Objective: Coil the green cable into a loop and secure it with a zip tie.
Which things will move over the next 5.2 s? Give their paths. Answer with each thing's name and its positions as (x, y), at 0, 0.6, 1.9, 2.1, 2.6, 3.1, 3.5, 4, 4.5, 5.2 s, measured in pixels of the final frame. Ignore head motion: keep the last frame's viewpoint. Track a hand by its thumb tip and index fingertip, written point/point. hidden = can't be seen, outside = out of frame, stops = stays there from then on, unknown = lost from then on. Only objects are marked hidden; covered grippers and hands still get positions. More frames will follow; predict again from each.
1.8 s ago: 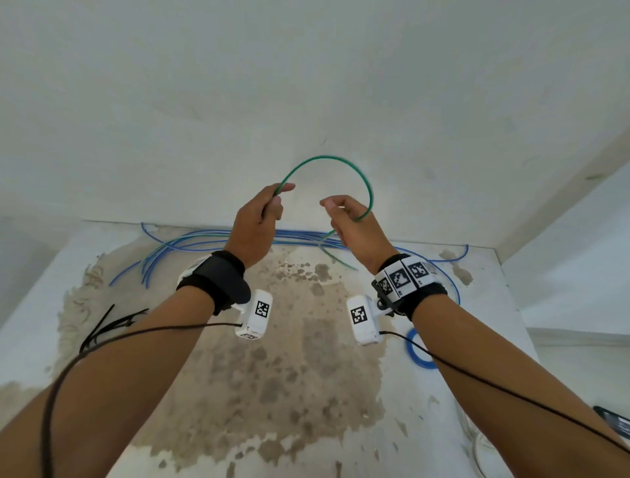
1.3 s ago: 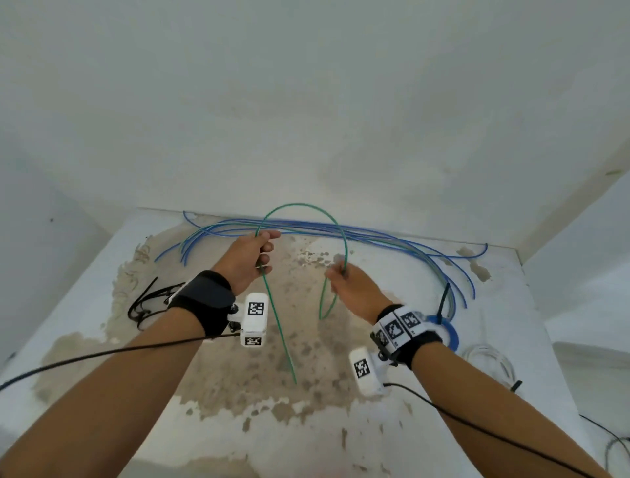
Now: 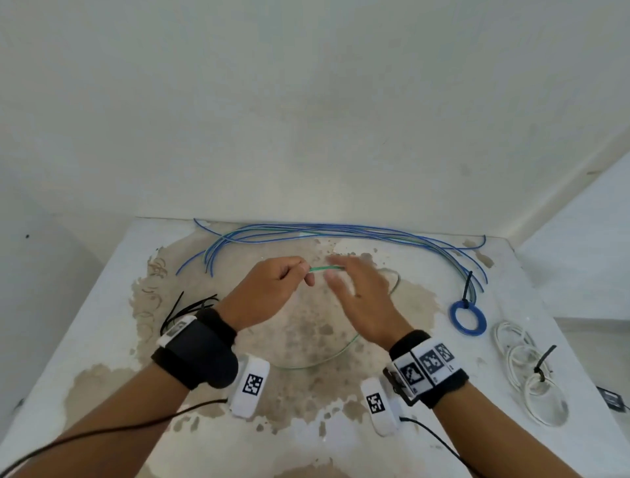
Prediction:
green cable: (323, 268) (296, 249) (350, 269) (351, 265) (358, 261) (360, 269) (363, 283) (350, 260) (321, 250) (323, 282)
left hand: (307, 263)/(309, 287) (243, 239)/(246, 252) (342, 256)/(356, 251) (342, 255)/(358, 254) (336, 249)/(356, 254) (337, 245)/(350, 262) (350, 252)/(368, 271) (325, 246)/(338, 251) (299, 238)/(312, 235) (294, 262)/(308, 266)
right hand: (329, 268)/(329, 260) (297, 277)/(294, 272) (358, 283)/(347, 295) (359, 281)/(348, 285) (353, 280)/(340, 288) (379, 248)/(375, 240) (372, 253)/(360, 257) (350, 291)/(343, 304) (371, 285)/(363, 301) (347, 272)/(338, 278)

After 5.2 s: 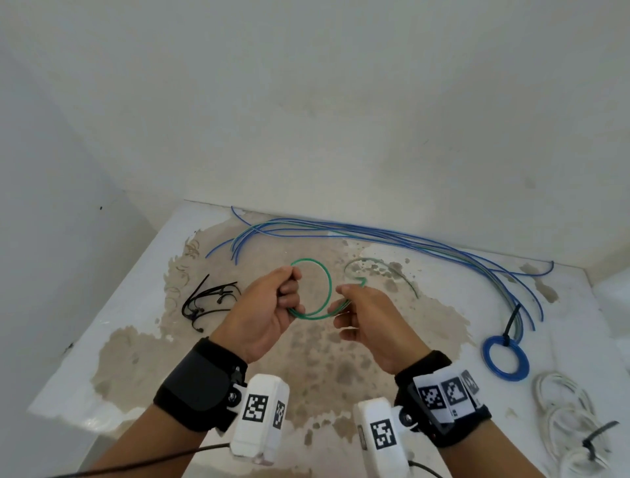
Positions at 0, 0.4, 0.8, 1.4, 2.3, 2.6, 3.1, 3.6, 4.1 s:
green cable: (315, 293) (314, 314) (318, 324) (330, 351) (352, 310) (347, 291) (308, 220) (300, 261) (305, 279)
left hand: (288, 267)/(299, 274) (305, 286)/(312, 299) (322, 284)/(323, 281) (333, 280)/(342, 320) (344, 285)/(351, 283) (334, 271)/(342, 270) (287, 216)/(296, 212) (277, 251)/(286, 248) (283, 268)/(295, 267)
right hand: (345, 287)/(334, 291) (337, 293)/(317, 297) (334, 316)/(322, 323) (333, 316)/(338, 340) (351, 264)/(349, 295) (356, 264)/(340, 272) (293, 305)/(283, 324) (354, 263)/(340, 261) (338, 262)/(327, 262)

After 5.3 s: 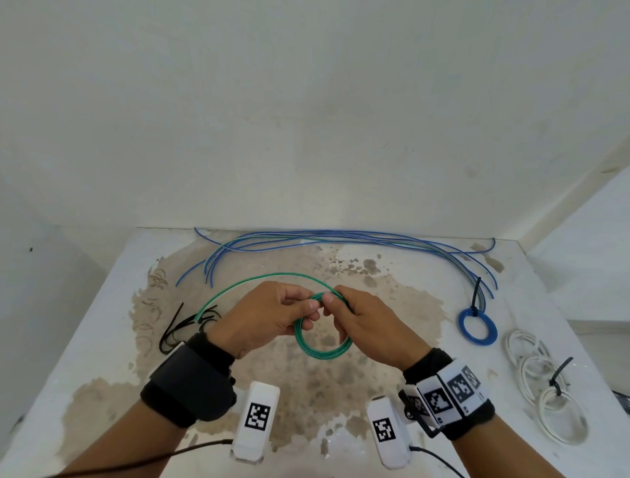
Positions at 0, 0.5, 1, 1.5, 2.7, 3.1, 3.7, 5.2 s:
green cable: (323, 326) (343, 324) (337, 327) (336, 339) (288, 246) (310, 266) (308, 273) (278, 247)
left hand: (318, 304)/(325, 307) (318, 310)/(317, 319) (314, 298)/(328, 299) (326, 316)/(326, 318) (271, 249)/(278, 251) (289, 261)/(297, 261) (286, 266)/(296, 265) (265, 253)/(275, 250)
right hand: (326, 293)/(329, 314) (339, 290)/(347, 315) (332, 290)/(342, 317) (326, 298)/(337, 325) (328, 290)/(309, 293) (345, 265)/(328, 262) (337, 272)/(325, 275) (348, 280)/(331, 281)

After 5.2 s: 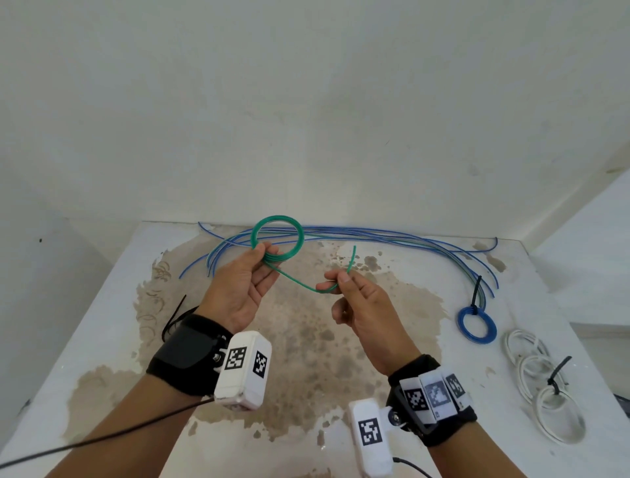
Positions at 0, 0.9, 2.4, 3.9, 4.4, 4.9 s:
green cable: (278, 239) (360, 277) (371, 272) (331, 228) (366, 269) (373, 302)
left hand: (265, 244)/(275, 242) (345, 266)/(350, 268) (357, 268)/(363, 270) (313, 233)/(324, 233) (355, 263)/(360, 264) (368, 288)/(368, 294)
right hand: (345, 272)/(329, 273) (384, 260)/(372, 260) (391, 243)/(386, 238) (425, 237)/(423, 236) (407, 218)/(397, 215) (372, 265)/(366, 266)

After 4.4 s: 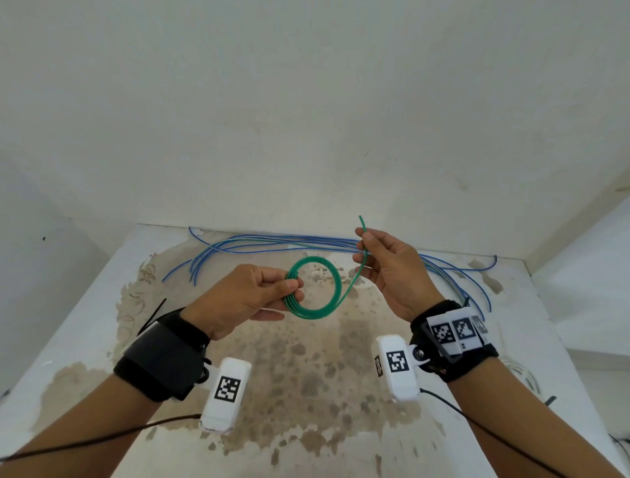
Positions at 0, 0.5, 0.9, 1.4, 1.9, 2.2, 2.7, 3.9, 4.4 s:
green cable: (314, 288) (316, 324) (308, 329) (302, 322) (307, 324) (300, 333) (243, 352) (133, 343) (145, 349)
left hand: (298, 282)/(306, 283) (310, 309)/(312, 315) (305, 308)/(307, 311) (301, 292)/(307, 288) (299, 291)/(305, 291) (293, 298)/(300, 302) (240, 312)/(242, 325) (128, 317)/(131, 326) (137, 323)/(143, 330)
right hand: (364, 236)/(355, 233) (318, 285)/(314, 285) (319, 296)/(314, 297) (318, 296)/(309, 288) (313, 300)/(309, 289) (309, 308)/(303, 298) (246, 323)/(241, 317) (208, 323)/(200, 317) (207, 316)/(206, 319)

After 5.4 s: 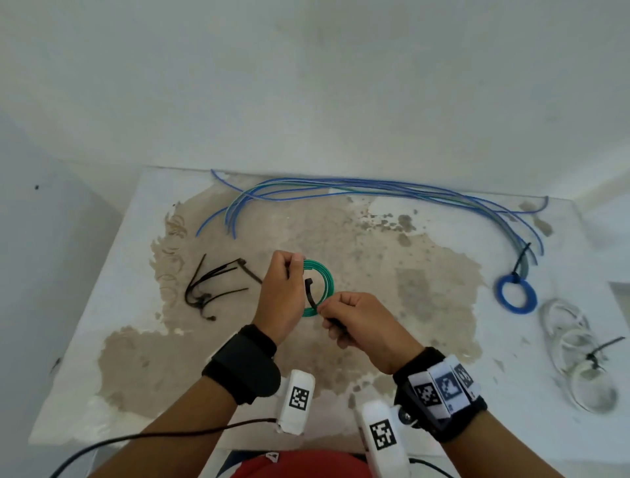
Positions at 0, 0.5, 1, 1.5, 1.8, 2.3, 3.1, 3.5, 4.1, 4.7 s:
green cable: (311, 288) (401, 297) (408, 284) (420, 282) (427, 285) (437, 283) (452, 297) (452, 297) (443, 299) (444, 301)
black zip tie: (311, 298) (407, 269) (414, 251) (428, 253) (432, 256) (447, 257) (446, 252) (444, 249) (449, 241) (449, 240)
left hand: (302, 253)/(306, 266) (387, 261)/(390, 270) (400, 243)/(412, 253) (412, 239)/(418, 257) (419, 242)/(424, 259) (431, 248)/(441, 251) (452, 257)/(457, 269) (443, 254)/(459, 265) (437, 254)/(432, 269) (435, 256)/(441, 271)
right hand: (325, 307)/(323, 314) (411, 289)/(404, 294) (439, 271)/(428, 266) (438, 248)/(434, 274) (438, 250)/(437, 274) (448, 249)/(450, 269) (441, 221)/(443, 228) (438, 226)/(429, 245) (443, 229)/(440, 240) (443, 229)/(441, 239)

